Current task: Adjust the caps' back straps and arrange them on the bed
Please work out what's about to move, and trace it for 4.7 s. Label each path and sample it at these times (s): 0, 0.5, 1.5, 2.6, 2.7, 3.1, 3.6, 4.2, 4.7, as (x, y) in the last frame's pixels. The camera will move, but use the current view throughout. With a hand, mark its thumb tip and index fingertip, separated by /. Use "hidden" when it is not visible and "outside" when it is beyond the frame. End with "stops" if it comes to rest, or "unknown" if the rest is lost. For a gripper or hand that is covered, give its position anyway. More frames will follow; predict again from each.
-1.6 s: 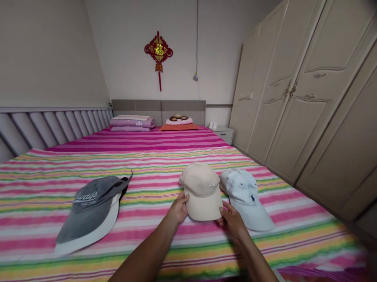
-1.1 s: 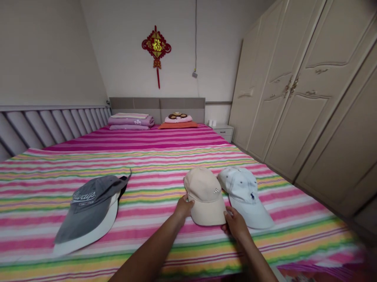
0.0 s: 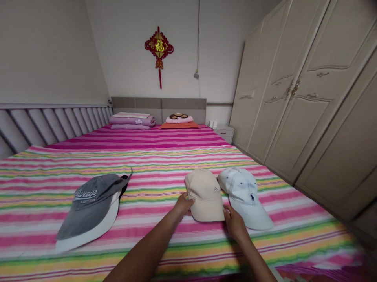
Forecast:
beige baseball cap: (205, 194) (205, 196) (201, 201) stops
grey "Always" baseball cap: (92, 203) (92, 203) (92, 203) (89, 186) (95, 184) (150, 237) (162, 265) (162, 271) outside
left hand: (198, 198)/(192, 191) (196, 201)/(195, 195) (152, 236)/(154, 233) (73, 211)/(67, 208) (80, 214)/(74, 208) outside/(137, 265) unknown
right hand: (225, 208)/(220, 205) (226, 212)/(222, 211) (195, 239)/(193, 239) (178, 248)/(179, 253) (176, 248)/(179, 252) (170, 211)/(160, 214) (175, 228)/(170, 234) (192, 236)/(186, 239) (190, 247)/(182, 241)

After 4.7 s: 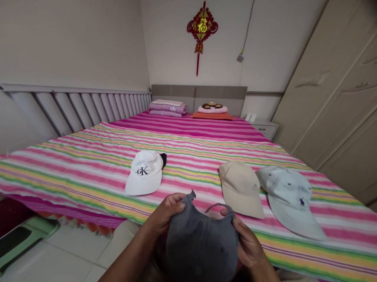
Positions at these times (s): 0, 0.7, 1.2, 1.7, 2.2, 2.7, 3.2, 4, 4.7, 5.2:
grey "Always" baseball cap: (202, 243) (202, 252) (204, 255) (203, 256) stops
left hand: (185, 205)/(189, 198) (197, 211)/(200, 209) (201, 215)/(201, 210) (202, 214)/(202, 211) (204, 218)/(203, 214) (204, 215)/(201, 212) (205, 219)/(200, 212) (205, 219)/(203, 222) stops
right hand: (233, 220)/(224, 214) (227, 208)/(220, 214) (212, 215)/(211, 221) (210, 214)/(209, 224) (209, 215)/(211, 224) (208, 212)/(209, 220) (208, 212)/(205, 213) (213, 206)/(213, 211) (209, 211)/(210, 216) (207, 213)/(210, 214)

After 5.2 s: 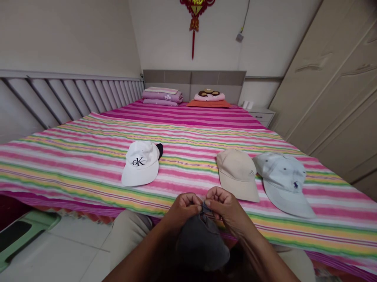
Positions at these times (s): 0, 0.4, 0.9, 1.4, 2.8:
left hand: (203, 208)/(197, 209) (204, 209)/(199, 210) (206, 209)/(201, 212) (203, 204)/(199, 206) (184, 188)/(186, 193)
right hand: (204, 200)/(207, 201) (204, 207)/(207, 206) (207, 202)/(209, 199) (202, 210)/(196, 210) (221, 212)/(216, 218)

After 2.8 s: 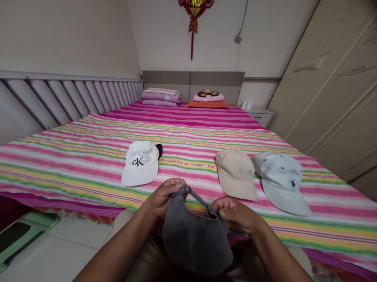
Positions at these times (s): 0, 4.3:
grey "Always" baseball cap: (197, 237) (191, 214)
left hand: (183, 187)/(185, 192) (171, 192)/(170, 189)
right hand: (220, 209)/(215, 215) (210, 193)/(199, 195)

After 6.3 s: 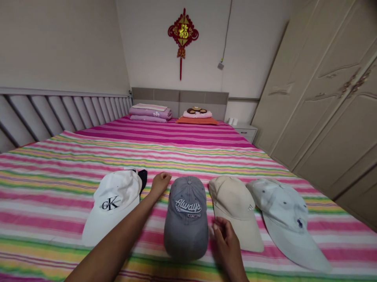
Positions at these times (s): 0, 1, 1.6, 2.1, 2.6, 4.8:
grey "Always" baseball cap: (187, 216) (188, 217) (192, 213) (196, 210) stops
right hand: (213, 223)/(215, 220) (208, 245)/(209, 254) (213, 239)/(216, 242) (217, 240)/(218, 241) unknown

